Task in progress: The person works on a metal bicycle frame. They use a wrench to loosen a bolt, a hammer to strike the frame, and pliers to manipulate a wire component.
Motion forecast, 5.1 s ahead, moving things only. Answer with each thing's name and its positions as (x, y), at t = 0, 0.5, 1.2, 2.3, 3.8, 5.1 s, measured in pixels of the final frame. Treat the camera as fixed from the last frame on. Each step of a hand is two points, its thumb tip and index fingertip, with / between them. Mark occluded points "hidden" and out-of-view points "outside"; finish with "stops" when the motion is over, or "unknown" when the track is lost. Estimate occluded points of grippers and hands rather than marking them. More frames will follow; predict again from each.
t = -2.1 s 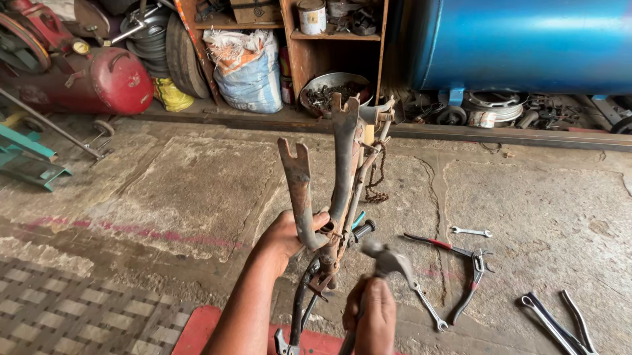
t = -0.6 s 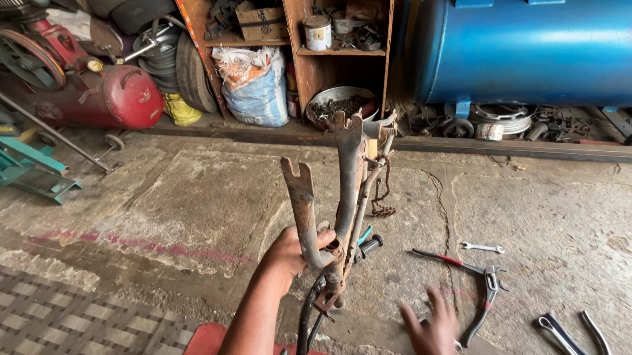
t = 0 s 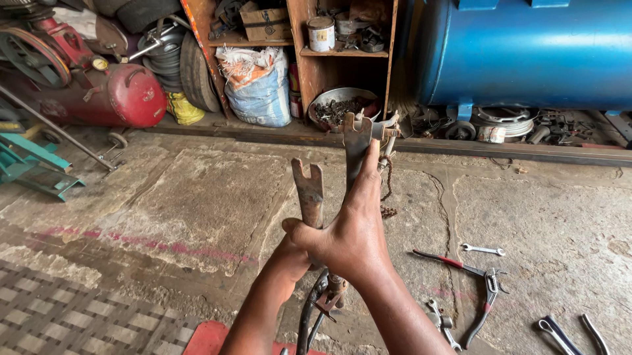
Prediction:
rusty bicycle frame with fork: (341, 212) (356, 212) (377, 197) (361, 209) (379, 229) (400, 238)
black handlebar with stem and blue brake lever: (307, 311) (313, 313) (352, 308) (339, 301) (298, 255) (339, 248)
curved metal brake caliper: hidden (286, 197) hidden (314, 265) (298, 257) (379, 206)
left hand: (331, 239)/(323, 236) (278, 184)/(288, 203) (377, 203)/(377, 207) (324, 264)/(315, 273) (313, 264)/(307, 266) (398, 214)/(399, 220)
right hand: (290, 225)/(385, 140) (300, 223)/(392, 145) (387, 180)/(414, 123) (407, 137)/(414, 114) (436, 273)/(429, 276) (422, 353)/(415, 339)

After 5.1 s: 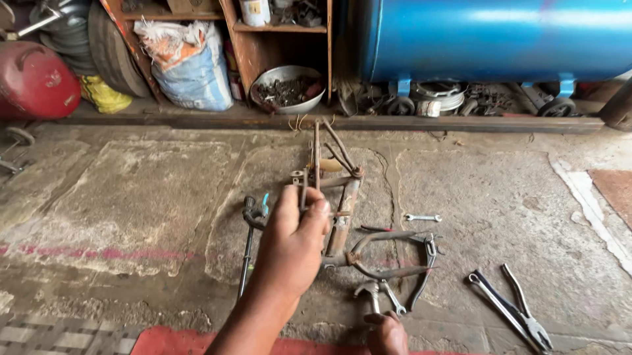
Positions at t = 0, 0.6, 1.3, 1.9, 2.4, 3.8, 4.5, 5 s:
claw hammer with steel handle: (375, 306) (332, 277) (332, 277) (332, 277) hidden hidden hidden hidden
curved metal brake caliper: (303, 192) (323, 182) (307, 191) (284, 189) (248, 99) (234, 117) (267, 167) (277, 176)
long thin metal bolt: hidden hidden hidden hidden (342, 68) (285, 127) (292, 107) (299, 111)
left hand: (323, 199)/(325, 205) (333, 180)/(345, 199) (307, 193)/(326, 214) (293, 202)/(304, 209) (267, 128)/(284, 80) (253, 153)/(252, 118) (234, 123)/(273, 134) (243, 129)/(301, 133)
right hand: (373, 327)/(366, 314) (378, 295)/(384, 276) (388, 293)/(382, 293) (384, 273)/(383, 272) (383, 55)/(358, 56) (312, 104)/(317, 134) (292, 137)/(304, 146) (287, 144)/(322, 150)

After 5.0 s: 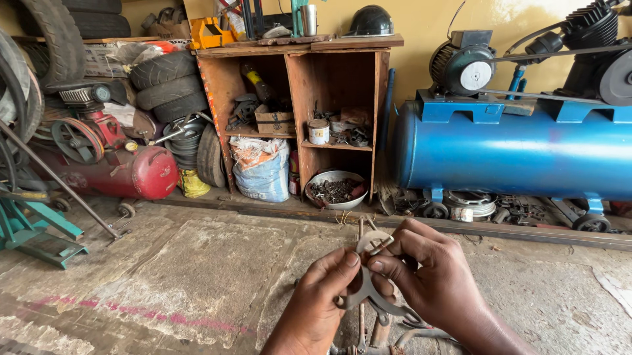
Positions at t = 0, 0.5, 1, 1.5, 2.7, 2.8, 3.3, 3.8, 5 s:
curved metal brake caliper: (365, 278) (339, 248) (331, 246) (331, 246) (341, 250) (339, 248) (322, 228) (381, 302) outside
long thin metal bolt: (380, 247) (370, 242) (367, 249) (365, 250) (369, 257) (369, 254) (374, 234) (380, 209) hidden
left hand: (353, 253)/(377, 255) (346, 252)/(351, 242) (349, 251)/(350, 248) (349, 253)/(350, 248) (358, 260)/(361, 257) (357, 257)/(359, 255) (336, 252)/(336, 251) (360, 313)/(367, 304) outside
right hand: (375, 263)/(391, 267) (396, 243)/(384, 225) (382, 255)/(374, 246) (379, 257)/(371, 245) (383, 254)/(378, 253) (378, 256)/(376, 255) (385, 245)/(375, 267) (376, 232)/(384, 258) outside

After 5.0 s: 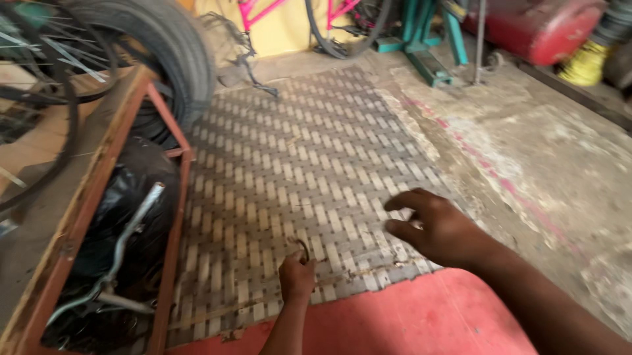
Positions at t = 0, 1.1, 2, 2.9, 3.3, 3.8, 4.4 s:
left hand: (315, 258)/(310, 262) outside outside outside outside outside outside
right hand: (389, 227)/(387, 206) outside outside outside outside outside outside

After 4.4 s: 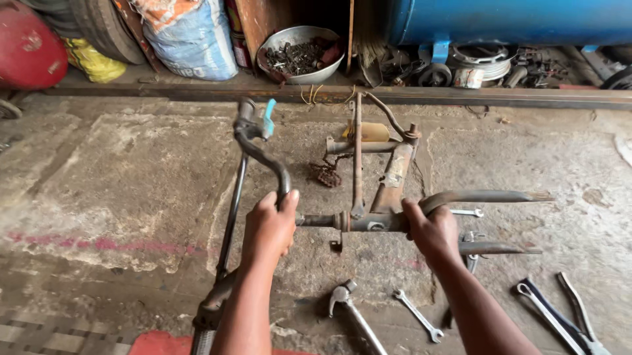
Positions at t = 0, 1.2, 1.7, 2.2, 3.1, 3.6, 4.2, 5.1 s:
rusty bicycle frame with fork: (391, 185) (395, 190) (411, 207) (394, 198) (468, 224) outside outside (198, 256)
black handlebar with stem and blue brake lever: (259, 212) (225, 224) hidden hidden hidden hidden hidden hidden
left hand: (294, 192)/(291, 214) (247, 213)/(248, 230) unknown
right hand: (408, 204)/(408, 220) (413, 212)/(415, 229) (431, 226)/(424, 240) (407, 217)/(406, 234) outside/(533, 20) unknown

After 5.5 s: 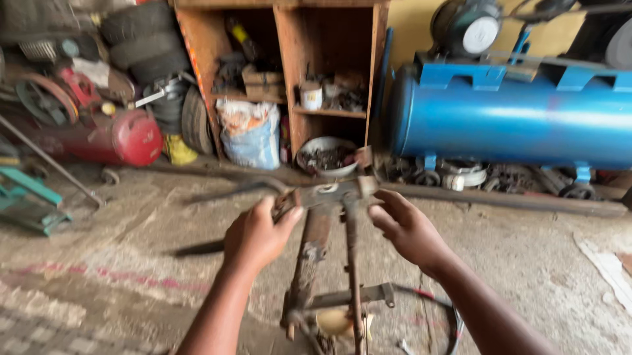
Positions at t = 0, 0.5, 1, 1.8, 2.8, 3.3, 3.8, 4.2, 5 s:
rusty bicycle frame with fork: (316, 240) (321, 255) (321, 241) (328, 238) (362, 223) (362, 223) (365, 219) (354, 210) (322, 227)
groove-joint pliers with red and black handles: (444, 308) (444, 308) (444, 308) (444, 308) (444, 308) (444, 308) (444, 308) (447, 253) (472, 169)
left hand: (300, 212)/(283, 217) (316, 214)/(301, 212) (310, 199)/(299, 211) (308, 194)/(305, 209) (357, 199)/(328, 197) (353, 210)/(323, 200) (358, 207)/(329, 193) (343, 192)/(314, 185) (313, 193)/(307, 201)
right hand: (370, 215)/(372, 195) (345, 241)/(357, 238) (355, 227)/(363, 213) (391, 183)/(391, 202) (428, 344)/(449, 343) (419, 322)/(435, 323) (418, 308)/(428, 311) (429, 268)/(433, 272) (441, 222)/(477, 181)

